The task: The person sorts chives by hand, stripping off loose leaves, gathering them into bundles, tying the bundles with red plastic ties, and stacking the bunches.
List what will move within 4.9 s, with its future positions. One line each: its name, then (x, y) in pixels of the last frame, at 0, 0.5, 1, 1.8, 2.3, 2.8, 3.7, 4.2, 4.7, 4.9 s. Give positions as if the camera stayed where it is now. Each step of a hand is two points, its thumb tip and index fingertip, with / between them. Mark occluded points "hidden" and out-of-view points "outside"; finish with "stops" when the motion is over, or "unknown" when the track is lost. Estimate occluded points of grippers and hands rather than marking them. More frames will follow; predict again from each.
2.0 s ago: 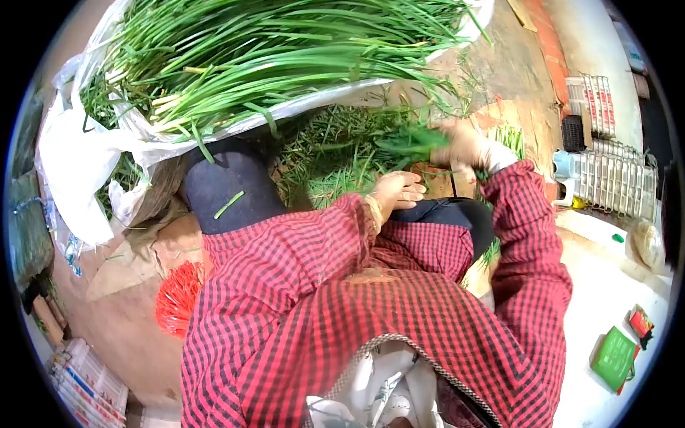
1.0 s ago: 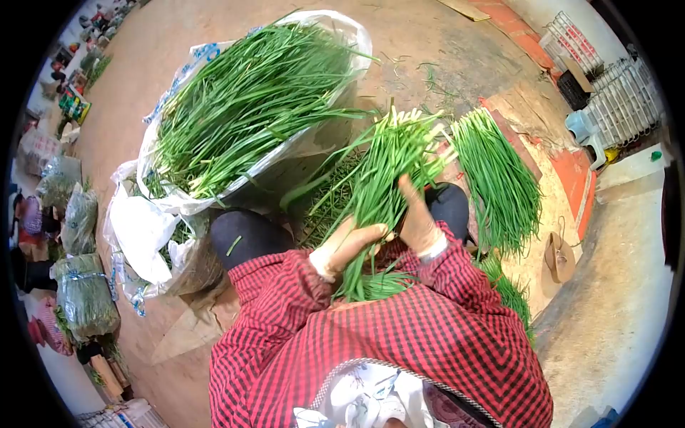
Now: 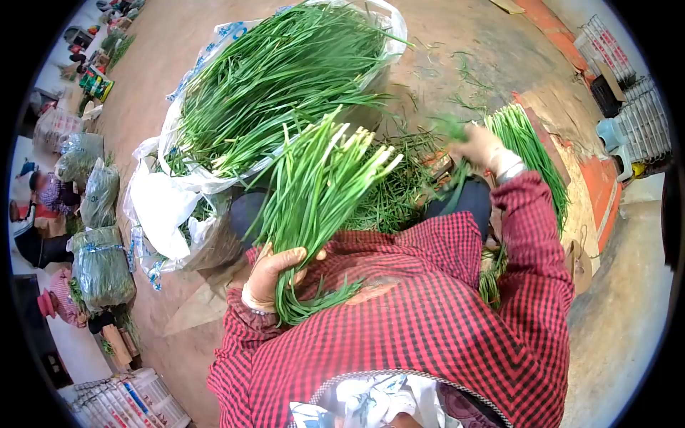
handful of green chives: (308, 198) (328, 201) (327, 212) (359, 209) (350, 205) (324, 199) (308, 200) (323, 205) (339, 202) (343, 210)
left hand: (304, 250)/(314, 235) (328, 252)/(327, 231) (314, 266)/(315, 239) (311, 257)/(320, 212) (297, 255)/(317, 208) (282, 257)/(299, 208) (265, 253)/(279, 211) (273, 254)/(292, 214) (281, 254)/(309, 215) (286, 252)/(314, 219)
right hand: (451, 149)/(456, 134) (358, 174)/(368, 155) (442, 123)/(436, 131) (446, 107)/(436, 129) (393, 185)/(390, 171) (382, 204)/(386, 175) (404, 161)/(404, 139) (416, 154)/(418, 145) (386, 175)/(384, 174) (422, 161)/(424, 155)

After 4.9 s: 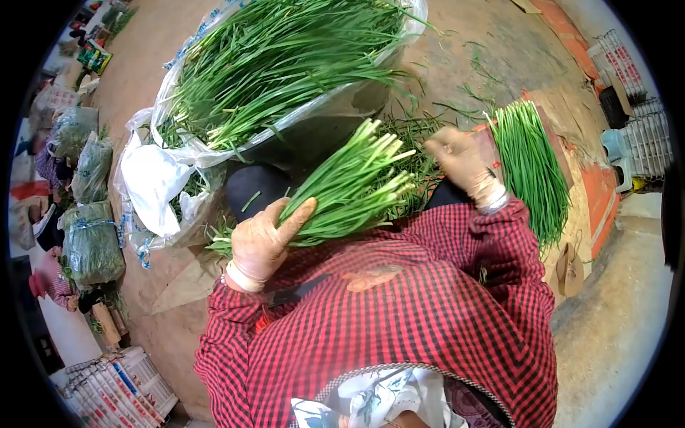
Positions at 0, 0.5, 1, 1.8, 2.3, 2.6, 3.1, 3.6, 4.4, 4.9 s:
handful of green chives: (342, 193) (349, 200) (329, 180) (350, 182) (335, 178) (346, 169) (359, 177) (306, 160) (313, 147) (426, 135)
left hand: (278, 234)/(312, 201) (290, 229)/(321, 206) (273, 226)/(298, 180) (307, 219)/(312, 181) (308, 218)/(302, 182) (310, 213)/(306, 175) (325, 225)/(325, 186) (292, 208)/(301, 191) (298, 205)/(304, 182) (422, 206)/(407, 140)
right hand: (428, 148)/(430, 142) (379, 174)/(380, 164) (448, 157)/(455, 133) (392, 153)/(392, 146) (482, 129)/(476, 127) (395, 149)/(403, 164) (440, 140)/(437, 148) (454, 142)/(457, 125) (446, 136)/(459, 119) (418, 132)/(401, 114)

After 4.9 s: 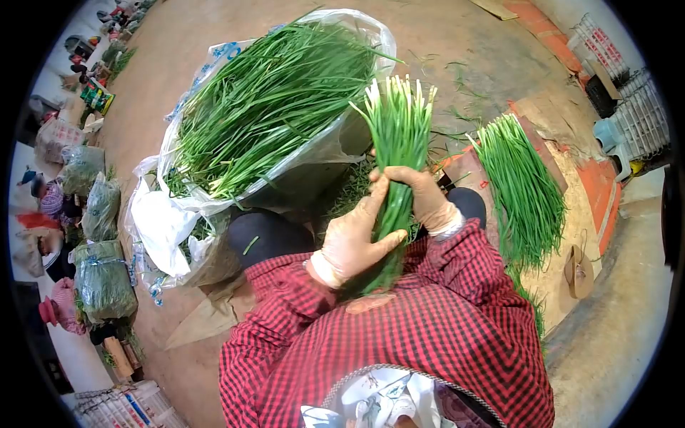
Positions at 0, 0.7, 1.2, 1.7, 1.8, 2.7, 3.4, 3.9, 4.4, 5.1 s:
handful of green chives: (398, 171) (376, 205) (366, 216) (339, 200) (306, 192) (303, 163) (475, 172) (589, 187) (539, 162) hidden
red plastic tie: hidden hidden hidden hidden hidden hidden hidden (488, 181) (508, 166) (527, 152)
left hand: (401, 237)/(380, 178) (336, 176)/(360, 136) (342, 171)/(351, 133) (289, 126)/(298, 114) (251, 114)/(257, 106) (264, 113)/(263, 113) (375, 194)/(378, 184) (415, 164)/(416, 162) (495, 188)/(484, 174) (478, 188)/(475, 187)
right hand: (390, 170)/(376, 154) (388, 221)/(365, 228) (381, 185)/(372, 167) (356, 140)/(347, 142) (332, 213)/(330, 207) (326, 200)/(333, 192) (551, 138)/(534, 117) (586, 153)/(585, 152) (512, 150)/(529, 138) (533, 152)/(532, 157)

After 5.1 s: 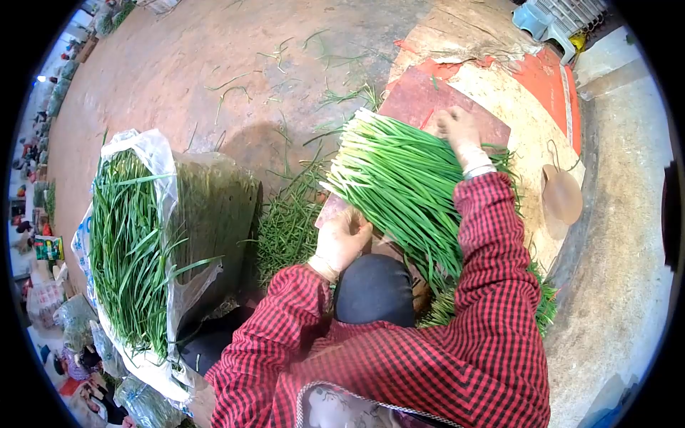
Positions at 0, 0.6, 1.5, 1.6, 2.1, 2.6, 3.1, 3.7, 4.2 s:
large bundle of trimmed chives: (407, 182) (407, 182) (394, 193) (396, 197) (413, 245) (413, 250) (418, 243) (425, 248) (481, 279)
red plastic tie: (427, 120) (411, 122) (395, 124) (394, 130) (379, 212) (379, 214) (377, 204) (378, 195) (389, 205)
left hand: (366, 227)/(362, 227) (366, 227)/(369, 224) (363, 228)/(368, 224) (367, 226)/(373, 223) (376, 232)/(378, 227) (383, 228)/(380, 231) (380, 212)/(379, 217) (380, 204)/(382, 212) (357, 167)/(356, 153)
right hand: (438, 113)/(440, 117) (409, 124)/(418, 122) (395, 125)/(393, 122) (396, 132)/(394, 128) (376, 185)/(375, 178) (379, 205)/(376, 196) (381, 205)/(373, 193) (383, 198)/(376, 189) (414, 196)/(413, 191)

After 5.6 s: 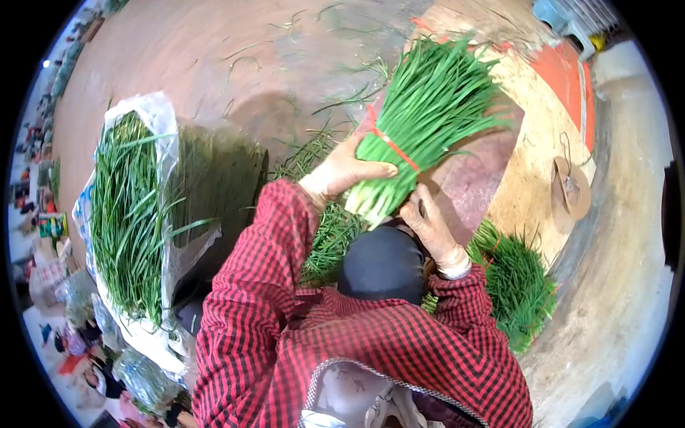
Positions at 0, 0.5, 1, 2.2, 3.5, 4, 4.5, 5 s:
large bundle of trimmed chives: (420, 123) (495, 178) (419, 153) (470, 144) (502, 341) stops
red plastic tie: (396, 150) (393, 158) (389, 165) (437, 187) (506, 355) stops
left hand: (393, 171)/(388, 133) (401, 197)/(395, 140) (368, 195)/(348, 157) (415, 188)/(414, 139) (286, 205)/(290, 181) (315, 234)/(315, 209) (256, 244)/(268, 244) (285, 247)/(292, 242)
right hand: (399, 212)/(409, 180) (380, 205)/(395, 160) (383, 213)/(383, 209) (479, 208)/(461, 201) (492, 346)/(501, 341) (472, 307)/(479, 297) (482, 335)/(474, 335) (479, 344)/(473, 345)

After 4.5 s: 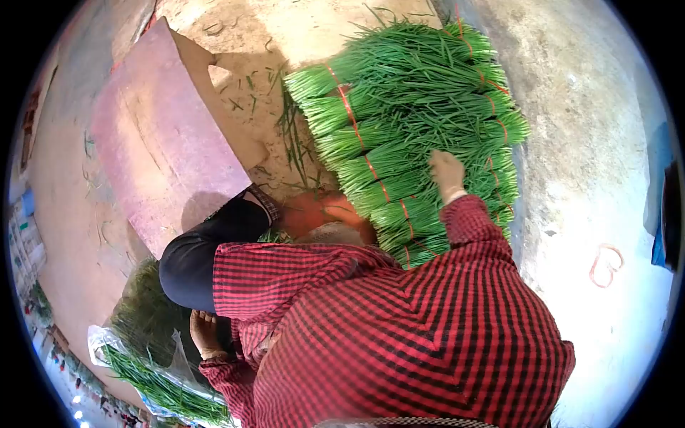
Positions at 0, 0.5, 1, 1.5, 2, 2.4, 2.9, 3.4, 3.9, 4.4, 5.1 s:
left hand: (194, 312)/(199, 303) (192, 301)/(196, 290) (195, 301)/(198, 291) (198, 300)/(201, 291) (204, 294)/(207, 285) (214, 301)/(216, 295) (228, 313)/(230, 309) (200, 381)/(192, 378) (357, 334)/(357, 328) (379, 308)/(383, 304) (371, 301)/(378, 294)
right hand: (434, 152)/(430, 159) (457, 154)/(454, 161) (466, 151)/(464, 161) (468, 153)/(466, 158) (382, 178)/(382, 176) (293, 116)/(295, 108) (264, 104)/(266, 103) (213, 167)/(202, 157) (238, 322)/(227, 323) (247, 283)/(241, 282) (218, 243)/(213, 235)

